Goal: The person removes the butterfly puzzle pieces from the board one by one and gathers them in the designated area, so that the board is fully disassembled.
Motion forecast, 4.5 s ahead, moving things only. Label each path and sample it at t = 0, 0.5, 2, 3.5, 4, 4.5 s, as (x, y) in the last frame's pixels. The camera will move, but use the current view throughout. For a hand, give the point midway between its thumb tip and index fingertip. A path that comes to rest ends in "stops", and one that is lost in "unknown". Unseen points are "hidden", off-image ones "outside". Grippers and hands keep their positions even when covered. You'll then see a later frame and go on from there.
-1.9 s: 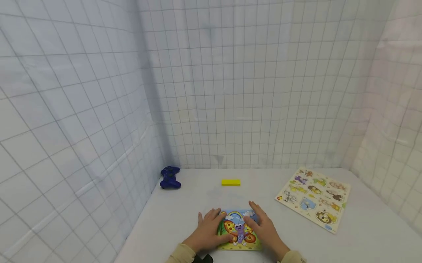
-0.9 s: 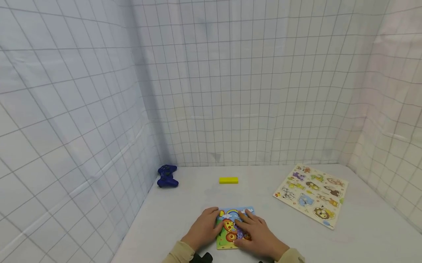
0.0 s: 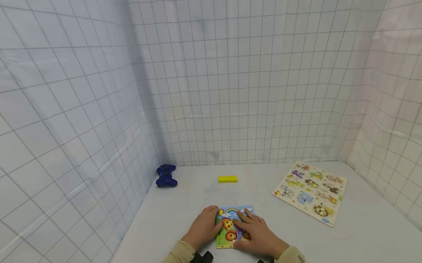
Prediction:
sun puzzle piece: (223, 213) (222, 214) (186, 211) hidden (184, 213) (184, 213)
left hand: (215, 216) (216, 217) (179, 206) (189, 205) (222, 213) (222, 214)

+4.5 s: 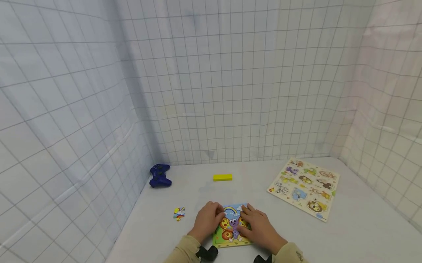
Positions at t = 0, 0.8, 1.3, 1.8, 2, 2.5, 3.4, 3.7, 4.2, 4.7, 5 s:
butterfly puzzle board: (231, 225) (231, 225) (231, 225) (232, 224) (235, 224) (236, 224) (239, 223) (239, 223) (240, 223) (242, 222) (243, 222)
rainbow puzzle piece: (230, 211) (230, 211) (221, 206) (194, 210) stops
left hand: (217, 213) (218, 210) (208, 205) (180, 208) (181, 209) (180, 210) (180, 211) (180, 211) (204, 204) (235, 206) (235, 208)

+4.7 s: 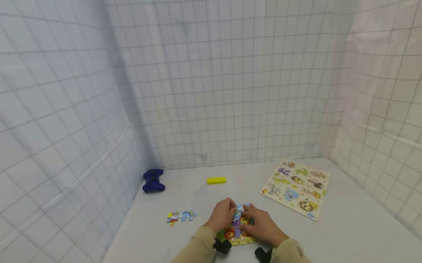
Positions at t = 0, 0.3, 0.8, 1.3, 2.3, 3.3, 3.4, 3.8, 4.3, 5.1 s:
cloud puzzle piece: (243, 208) (243, 208) (243, 208) (243, 208) (242, 210) (223, 203) (214, 204) (205, 213) stops
left hand: (229, 208) (229, 210) (231, 213) (233, 214) (233, 212) (213, 204) (204, 205) (195, 213) (194, 216) (214, 227)
right hand: (232, 219) (240, 213) (236, 212) stops

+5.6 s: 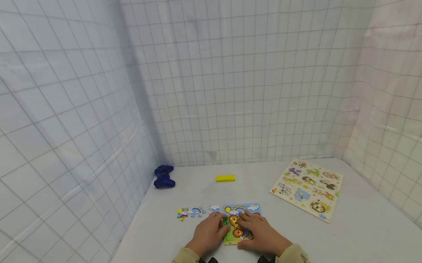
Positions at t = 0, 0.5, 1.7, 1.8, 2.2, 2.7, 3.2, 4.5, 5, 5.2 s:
green and yellow wing puzzle piece: (232, 221) (232, 221) (232, 221) (232, 221) (233, 220) (233, 221) (233, 221) (183, 228) stops
left hand: (222, 223) (223, 222) (224, 221) (224, 221) (224, 221) (224, 221) (224, 220) (174, 226) (178, 218) (208, 215)

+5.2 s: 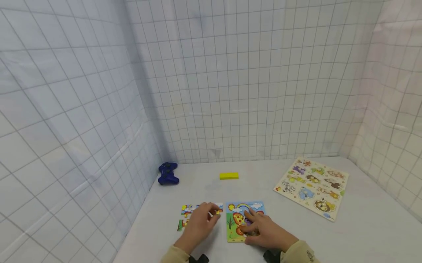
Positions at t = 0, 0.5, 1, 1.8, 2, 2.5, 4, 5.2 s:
purple butterfly body puzzle piece: (246, 219) (246, 219) (246, 219) (248, 219) (247, 219) (239, 214) (203, 224) (202, 225)
left hand: (212, 212) (235, 217) (235, 216) (237, 212) (237, 212) (226, 207) (195, 218) (196, 218)
right hand: (234, 233) (235, 232) (241, 226) stops

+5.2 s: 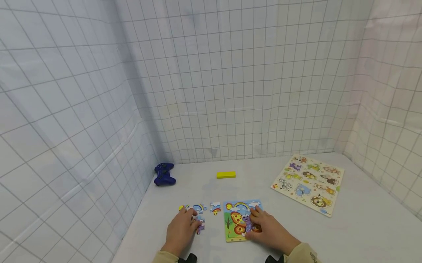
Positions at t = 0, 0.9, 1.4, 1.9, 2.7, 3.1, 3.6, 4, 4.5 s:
yellow and orange wing puzzle piece: hidden hidden (255, 218) (255, 218) (255, 217) (255, 216) (237, 211) (211, 218) (216, 221)
left hand: (194, 219) (243, 218) (243, 219) (243, 217) (242, 215) (243, 214) (225, 208) (199, 218) (204, 220)
right hand: (238, 225) (240, 223) (246, 221) (245, 220) unknown

